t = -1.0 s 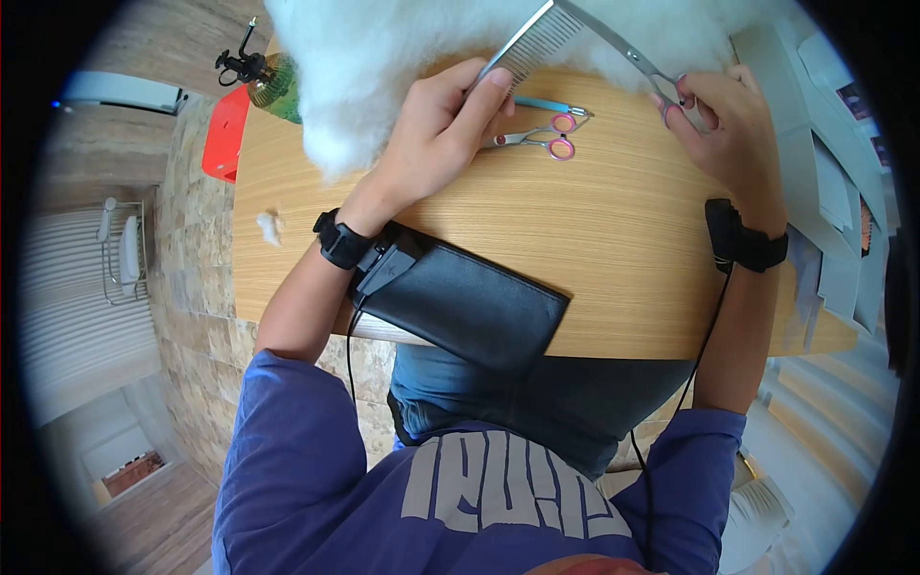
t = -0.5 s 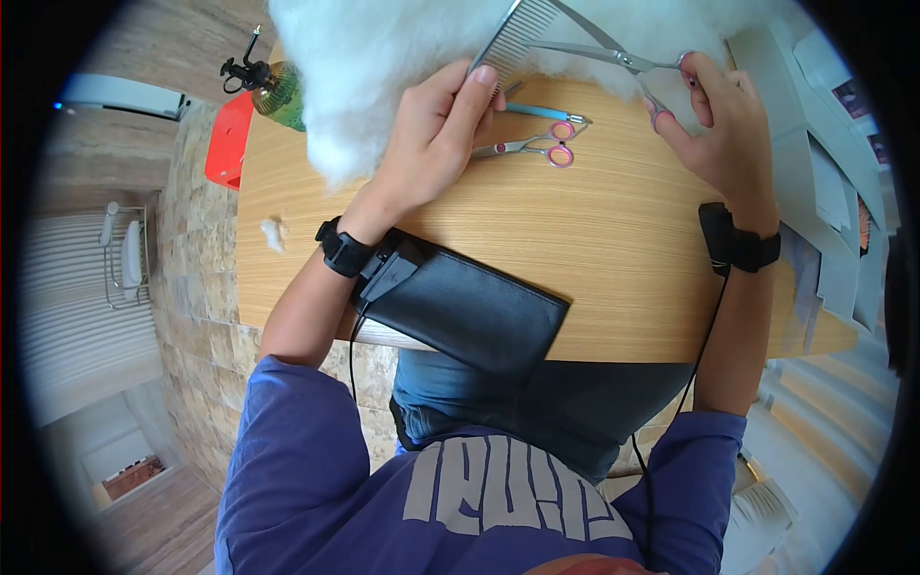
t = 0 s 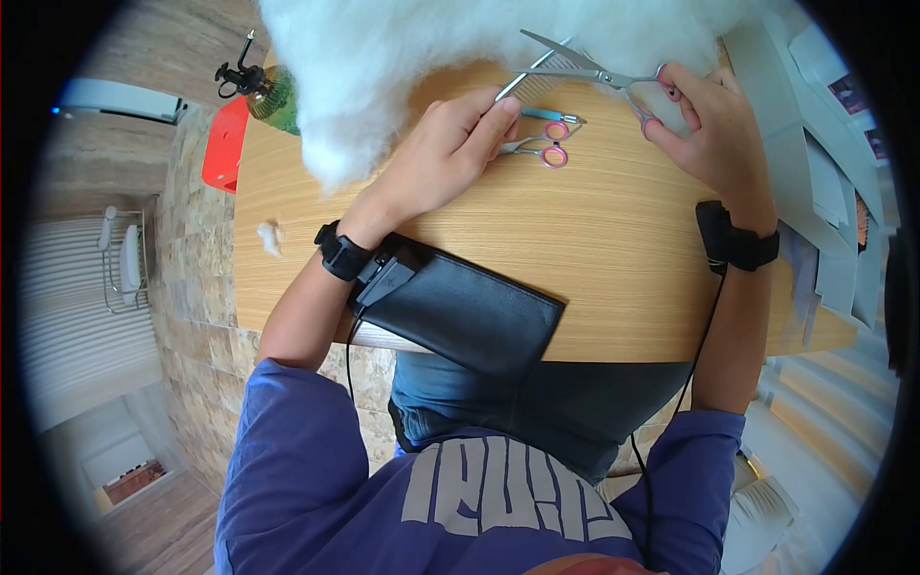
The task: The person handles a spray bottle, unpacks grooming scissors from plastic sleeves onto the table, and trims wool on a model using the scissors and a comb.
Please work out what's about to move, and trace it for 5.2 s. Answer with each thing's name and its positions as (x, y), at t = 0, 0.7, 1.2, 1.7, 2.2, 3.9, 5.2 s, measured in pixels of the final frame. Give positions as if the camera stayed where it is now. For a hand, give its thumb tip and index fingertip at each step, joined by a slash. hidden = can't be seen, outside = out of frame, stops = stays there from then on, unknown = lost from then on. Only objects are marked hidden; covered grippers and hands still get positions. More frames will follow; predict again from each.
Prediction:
metal grooming comb: (535, 76) (532, 84) (553, 95) (479, 39) (447, 24) (462, 24) (490, 32)
large curved grooming scissors: (607, 78) (633, 72) (628, 62) (628, 59) (602, 77) (582, 106) (626, 46)
left hand: (515, 105)/(505, 138) (513, 108)/(493, 138) (516, 118)/(500, 135) (464, 67)/(473, 106) (434, 55)/(463, 88) (447, 55)/(466, 96) (468, 76)/(480, 93)
right hand: (653, 117)/(662, 84) (677, 107)/(683, 74) (675, 105)/(684, 75) (668, 109)/(686, 77) (653, 131)/(669, 98) (637, 110)/(644, 95) (653, 93)/(684, 59)

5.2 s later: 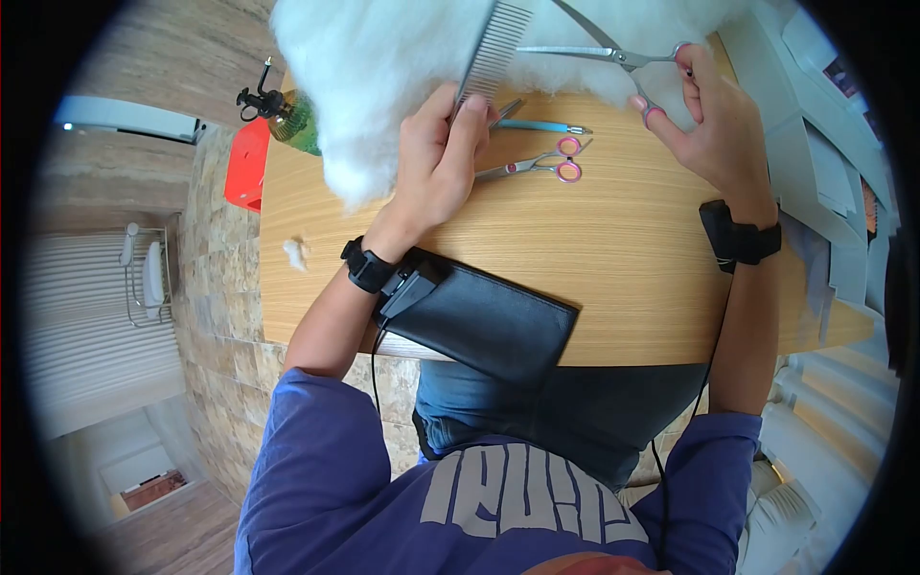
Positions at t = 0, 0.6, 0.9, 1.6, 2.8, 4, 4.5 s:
metal grooming comb: (490, 55) (515, 64) (520, 69) (529, 80) (538, 68) (506, 63) (495, 58)
large curved grooming scissors: (620, 56) (615, 68) (600, 78) (594, 89) (632, 50) (616, 54) (618, 52)
left hand: (473, 98)/(486, 113) (499, 102)/(510, 99) (504, 106)/(516, 109) (514, 116)/(526, 118) (504, 109)/(525, 118) (482, 91)/(503, 99) (473, 84)/(494, 92)
right hand: (649, 99)/(675, 63) (650, 107)/(670, 68) (653, 116)/(659, 75) (649, 120)/(650, 83) (664, 99)/(683, 65) (661, 97)/(676, 81) (661, 94)/(668, 77)

